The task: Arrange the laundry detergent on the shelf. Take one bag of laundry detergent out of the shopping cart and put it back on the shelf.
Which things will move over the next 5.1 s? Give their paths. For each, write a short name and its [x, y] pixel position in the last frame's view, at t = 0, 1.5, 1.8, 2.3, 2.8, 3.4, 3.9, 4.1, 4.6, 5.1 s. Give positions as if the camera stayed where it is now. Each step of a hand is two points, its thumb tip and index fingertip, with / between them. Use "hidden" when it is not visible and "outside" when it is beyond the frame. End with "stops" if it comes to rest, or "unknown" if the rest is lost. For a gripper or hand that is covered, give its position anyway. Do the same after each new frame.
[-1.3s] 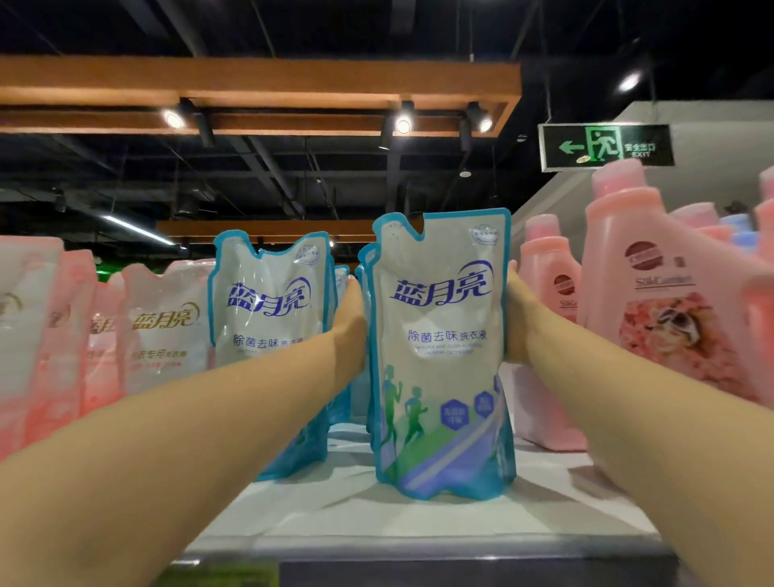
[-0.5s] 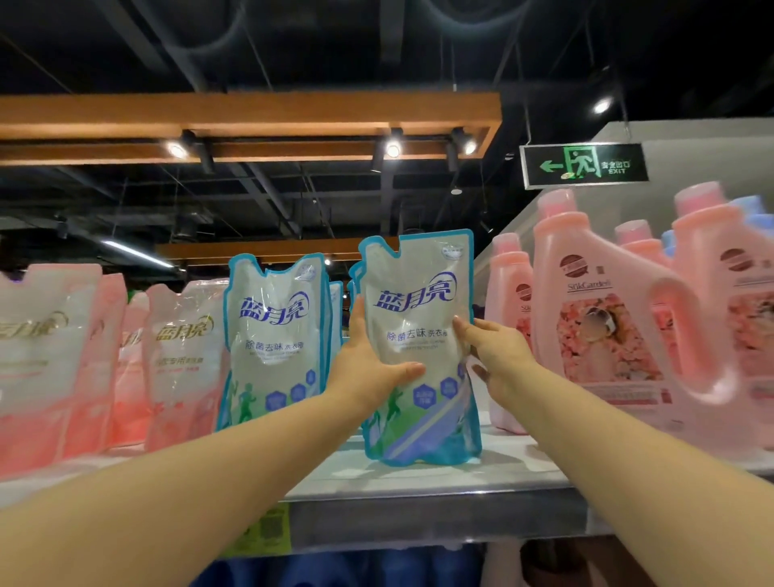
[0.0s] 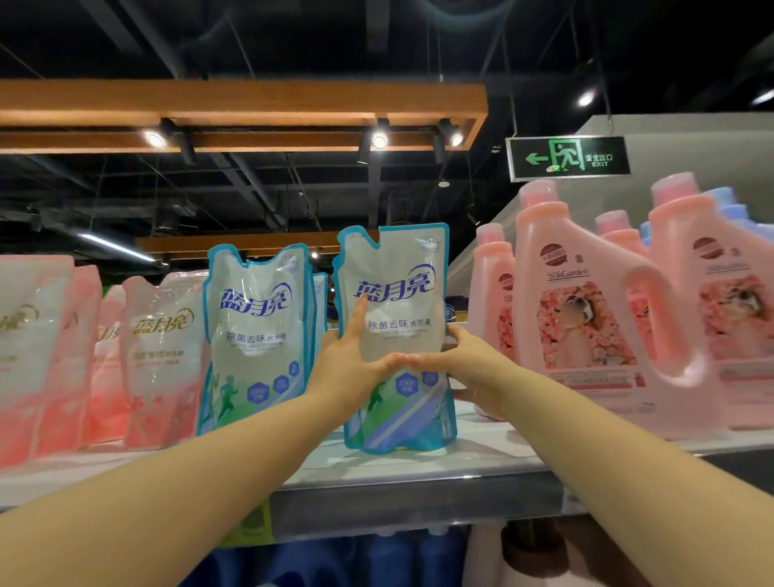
teal-edged white detergent pouch: [397, 339] [383, 329] stops
left hand: [408, 346]/[361, 287] [340, 410]/[348, 368] [283, 507]/[298, 521] unknown
right hand: [399, 361]/[418, 333] [394, 388]/[401, 339] [350, 442]/[355, 425] unknown

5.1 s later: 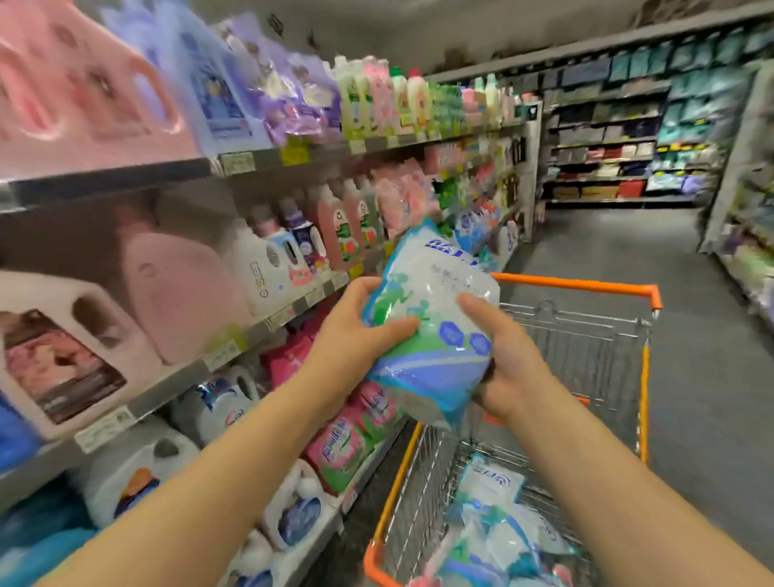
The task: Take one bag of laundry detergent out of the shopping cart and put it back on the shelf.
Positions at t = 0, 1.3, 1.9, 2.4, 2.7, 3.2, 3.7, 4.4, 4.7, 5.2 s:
teal-edged white detergent pouch: [429, 324] outside outside outside outside outside outside outside outside outside
left hand: [424, 326]/[406, 292] outside outside outside outside outside outside outside outside outside
right hand: [459, 301]/[422, 302] outside outside outside outside outside outside outside outside outside

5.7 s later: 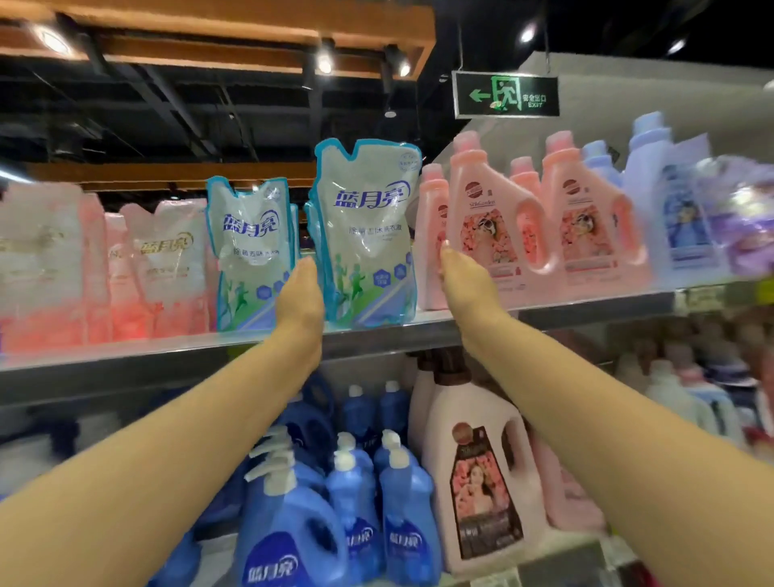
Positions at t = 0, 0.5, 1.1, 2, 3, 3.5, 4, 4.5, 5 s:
teal-edged white detergent pouch: hidden hidden hidden hidden hidden hidden hidden [213, 205] [241, 220]
left hand: [309, 258]/[323, 262] outside unknown
right hand: [445, 243]/[430, 261] outside unknown

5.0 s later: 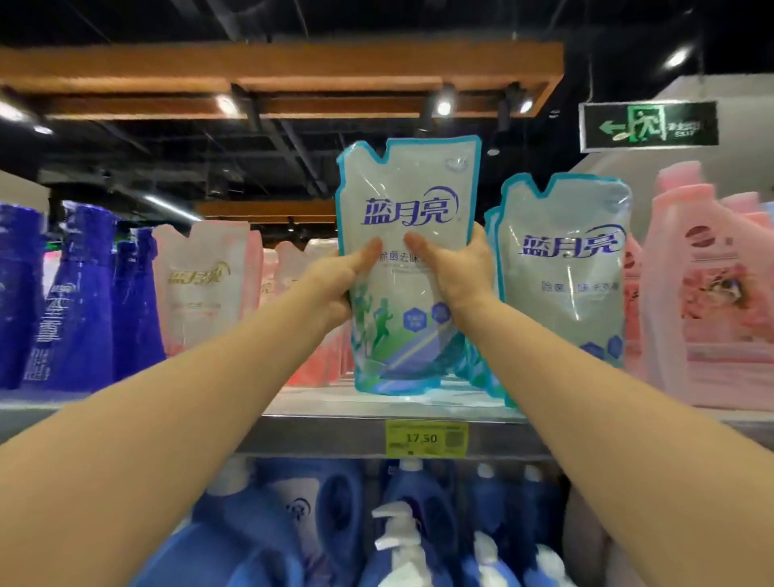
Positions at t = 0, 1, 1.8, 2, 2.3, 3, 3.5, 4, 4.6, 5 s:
teal-edged white detergent pouch: [406, 266] [399, 300] [399, 304] [402, 304] [398, 303] [401, 300] [411, 308] stops
left hand: [384, 244]/[386, 246] [387, 336]/[388, 325] [395, 353]/[378, 324] [398, 351]/[380, 324] [393, 359]/[378, 329] [386, 333]/[350, 291] [445, 379]/[449, 375] unknown
right hand: [401, 237]/[439, 223] [395, 355]/[442, 323] [397, 355]/[437, 325] [399, 359]/[449, 317] [395, 363]/[439, 318] [400, 351]/[455, 318] [441, 391]/[462, 350] unknown

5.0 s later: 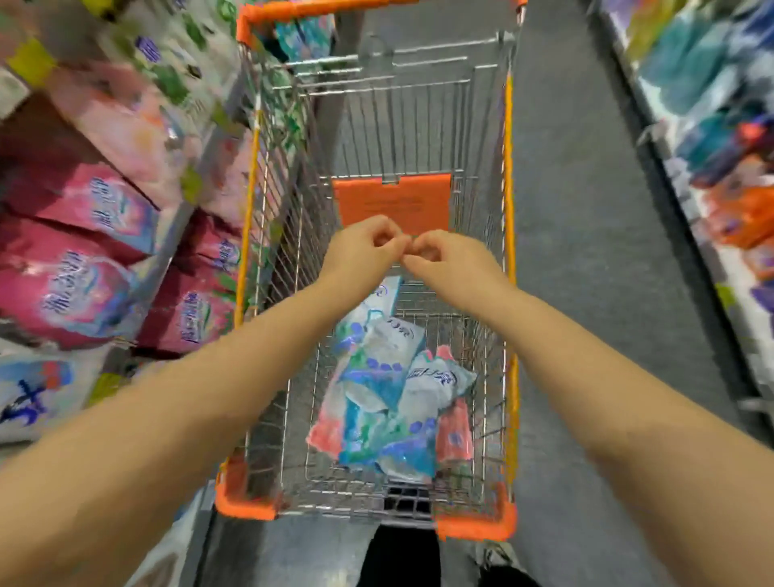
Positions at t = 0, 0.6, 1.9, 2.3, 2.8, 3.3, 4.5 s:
teal-edged white detergent pouch: [383, 361] [385, 356] [341, 212] hidden hidden hidden hidden
left hand: [409, 239]/[407, 245] [383, 337]/[370, 340] [306, 194]/[285, 7] unknown
right hand: [399, 254]/[403, 251] [393, 355]/[396, 361] [308, 183]/[315, 143] unknown

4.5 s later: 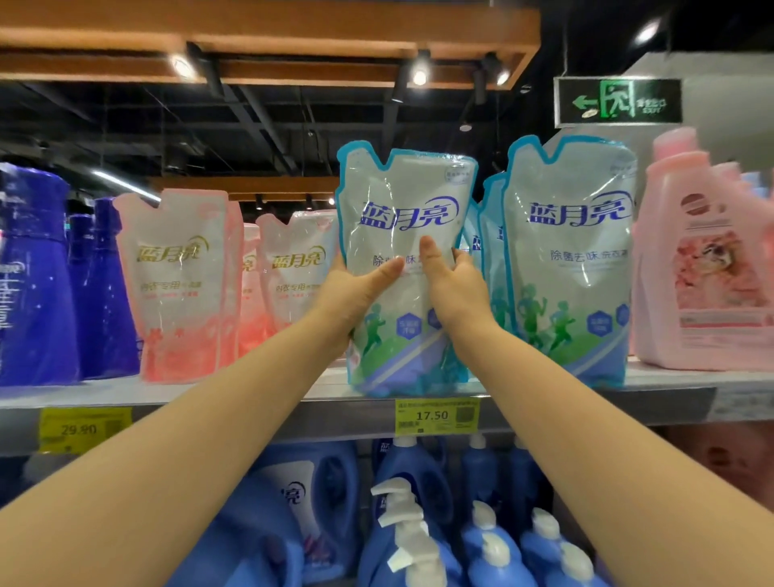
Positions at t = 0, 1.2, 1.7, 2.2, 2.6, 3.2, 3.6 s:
teal-edged white detergent pouch: [568, 259] [568, 259] [557, 267] [528, 269] [506, 268] [537, 267] [516, 268]
teal-edged white detergent pouch: [405, 269] [389, 269] stops
left hand: [405, 261]/[386, 252] [525, 188]/[490, 122] [654, 237]/[611, 180] [619, 254]/[577, 208] [582, 253]/[549, 209] [665, 232]/[637, 179] [584, 235]/[569, 181]
right hand: [413, 228]/[431, 243] [582, 212]/[568, 216] [637, 234]/[579, 259] [597, 238]/[539, 250] [558, 237]/[513, 254] [630, 242]/[595, 266] [516, 289]/[508, 294]

